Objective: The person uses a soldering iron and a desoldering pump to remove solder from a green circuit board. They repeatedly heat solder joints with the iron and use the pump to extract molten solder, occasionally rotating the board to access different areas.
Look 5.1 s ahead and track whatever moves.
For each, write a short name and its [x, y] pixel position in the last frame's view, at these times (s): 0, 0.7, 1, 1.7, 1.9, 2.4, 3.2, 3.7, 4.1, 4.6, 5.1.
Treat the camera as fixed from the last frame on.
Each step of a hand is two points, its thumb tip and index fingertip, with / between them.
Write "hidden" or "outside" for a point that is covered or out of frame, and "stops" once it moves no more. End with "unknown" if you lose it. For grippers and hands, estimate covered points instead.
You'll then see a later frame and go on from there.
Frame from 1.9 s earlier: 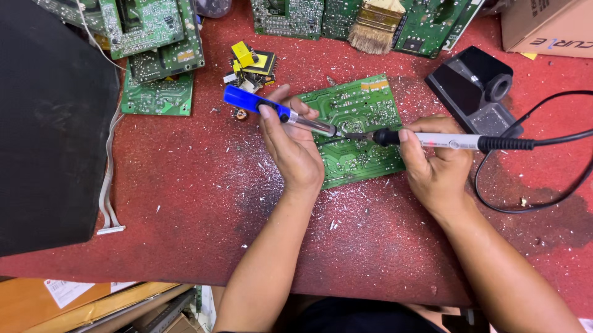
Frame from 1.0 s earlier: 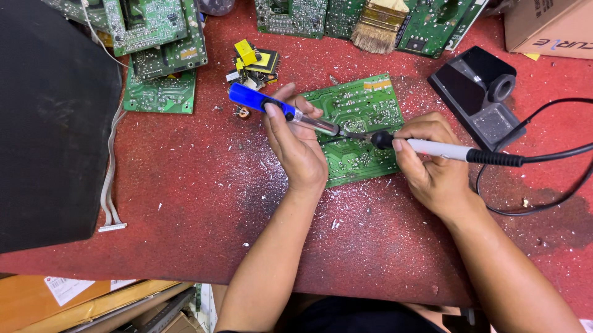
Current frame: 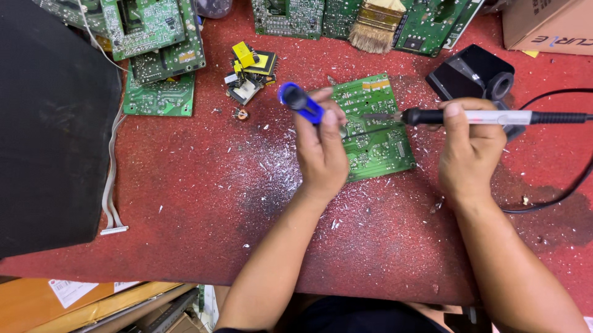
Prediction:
blue and silver desoldering pump: [313, 113] [237, 123] [219, 114] [257, 102] [259, 101] [271, 85] stops
white and black soldering iron: [474, 117] [456, 117] [467, 115] [440, 119] [432, 121] [430, 120] [429, 91] stops
left hand: [329, 114]/[332, 95] [193, 115]/[245, 118] [191, 106]/[189, 87] [229, 105]/[249, 82] [230, 101]/[251, 80] [247, 81]/[267, 65] [254, 83]/[268, 64] [256, 80]/[269, 63] stops
right hand: [455, 104]/[447, 110] [442, 107]/[436, 110] [456, 101]/[441, 104] [416, 109]/[417, 104] [411, 113]/[412, 105] [409, 112]/[410, 106] [403, 86]/[403, 87] [412, 86]/[407, 90] [411, 89]/[410, 92] stops

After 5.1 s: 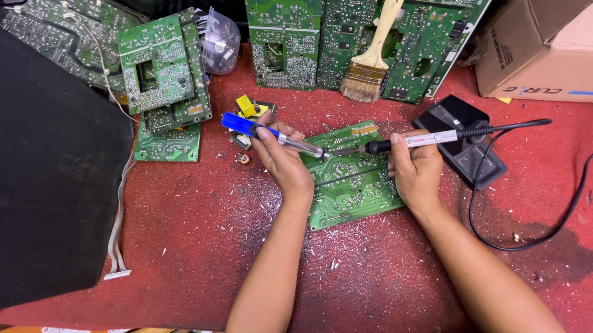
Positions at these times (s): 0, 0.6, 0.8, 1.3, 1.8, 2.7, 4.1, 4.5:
white and black soldering iron: [413, 141] [412, 142] [413, 143] [412, 143] [411, 149] [411, 152] [396, 175] [394, 177]
left hand: [260, 132]/[268, 116] [261, 132]/[268, 116] [261, 131]/[268, 115] [261, 131]/[269, 115] [262, 132]/[267, 115] [268, 134]/[265, 116] [285, 132]/[276, 114] [276, 131]/[269, 114]
right hand: [396, 135]/[395, 141] [393, 138]/[393, 142] [395, 138]/[395, 142] [394, 138]/[393, 145] [391, 144]/[390, 143] [391, 146]/[384, 145] [377, 167]/[372, 162] [377, 169]/[372, 162]

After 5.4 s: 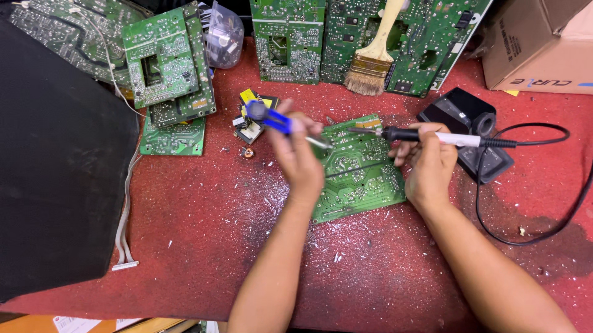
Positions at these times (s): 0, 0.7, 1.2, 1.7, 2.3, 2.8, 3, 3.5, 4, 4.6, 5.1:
blue and silver desoldering pump: [289, 127] [248, 136] [247, 137] [258, 136] stops
white and black soldering iron: [434, 137] [434, 133] [438, 128] [413, 145] [397, 158] [392, 159] [392, 159] [391, 166] stops
left hand: [296, 122]/[293, 104] [232, 125]/[226, 107] [224, 129]/[242, 109] [239, 126]/[263, 112] stops
right hand: [424, 129]/[412, 126] [426, 122]/[410, 124] [423, 119]/[415, 116] [389, 146]/[386, 142] [378, 156]/[374, 152] [372, 159]/[368, 153] [369, 160]/[368, 153] [361, 169]/[368, 157] [361, 169]/[371, 165] [361, 170]/[371, 167] [363, 166]/[369, 169]

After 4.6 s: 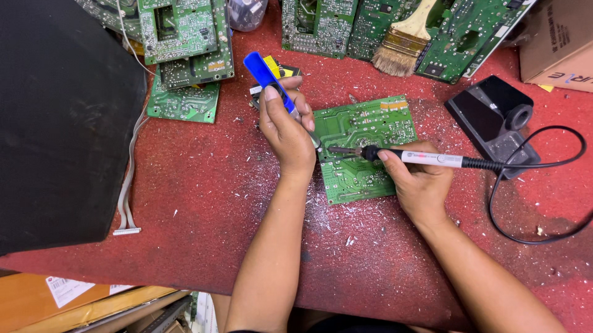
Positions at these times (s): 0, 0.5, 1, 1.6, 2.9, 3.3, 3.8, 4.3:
blue and silver desoldering pump: [287, 104] [282, 104] [283, 104] [285, 104] [273, 115] [290, 110] [255, 129] [255, 129]
white and black soldering iron: [417, 156] [419, 154] [421, 152] [417, 156] [410, 170] [435, 153] [430, 154] [425, 156]
left hand: [268, 91]/[298, 82] [264, 94]/[293, 81] [263, 92]/[294, 81] [267, 92]/[295, 83] [281, 110]/[268, 88] [306, 112]/[298, 87] [206, 137]/[272, 129] [213, 119]/[276, 105]
right hand: [384, 153]/[395, 150] [386, 148]/[392, 152] [393, 144]/[396, 148] [386, 148]/[392, 149] [382, 161]/[384, 154] [409, 141]/[408, 137] [404, 144]/[404, 141] [399, 146]/[400, 142]

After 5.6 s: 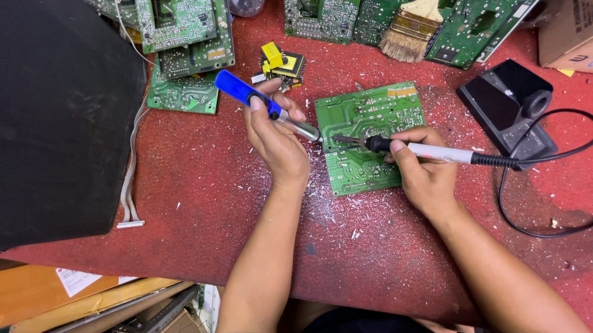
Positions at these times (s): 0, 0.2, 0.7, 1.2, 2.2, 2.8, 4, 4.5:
blue and silver desoldering pump: [272, 109] [273, 109] [272, 107] [296, 96] [240, 115] [277, 106] [264, 106] [267, 103]
white and black soldering iron: [423, 151] [420, 158] [411, 170] [452, 141] [451, 136] [447, 138] stops
left hand: [255, 103]/[277, 84] [256, 103]/[278, 85] [264, 103]/[273, 81] [311, 99]/[310, 75] [212, 99]/[194, 73] [257, 102]/[280, 81] [252, 99]/[290, 112] [242, 95]/[276, 80]
right hand: [395, 142]/[395, 137] [391, 146]/[392, 141] [381, 157]/[381, 150] [425, 128]/[422, 125] [422, 127]/[420, 125] [419, 129]/[417, 127] [412, 128]/[414, 130] [412, 128]/[415, 130]

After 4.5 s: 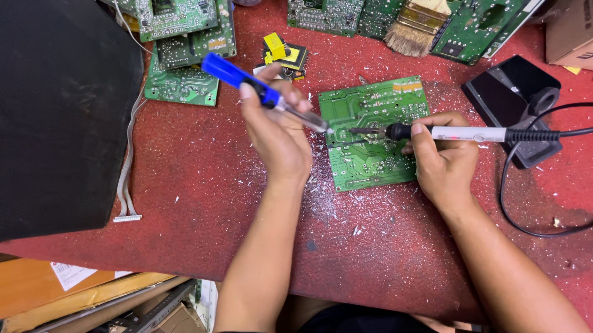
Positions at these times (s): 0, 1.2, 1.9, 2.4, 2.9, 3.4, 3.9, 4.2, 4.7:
blue and silver desoldering pump: [270, 96] [253, 73] [265, 100] [287, 96] [306, 95] [297, 90] [258, 95] [241, 101] [262, 97]
white and black soldering iron: [450, 133] [448, 133] [449, 135] [449, 132] [467, 126] [476, 122] [480, 123] [498, 117] [499, 117]
left hand: [244, 87]/[279, 72] [255, 77]/[240, 43] [242, 89]/[272, 78] [262, 90]/[289, 71] [290, 97]/[325, 78] [312, 95]/[319, 66] [242, 82]/[269, 78] [219, 87]/[220, 57] [238, 87]/[268, 68]
right hand: [417, 124]/[420, 126] [413, 124]/[420, 128] [416, 125]/[419, 124] [415, 123]/[418, 122] [436, 111]/[440, 117] [445, 107]/[448, 114] [451, 107]/[452, 113] [471, 100]/[471, 104] [477, 102]/[473, 103]

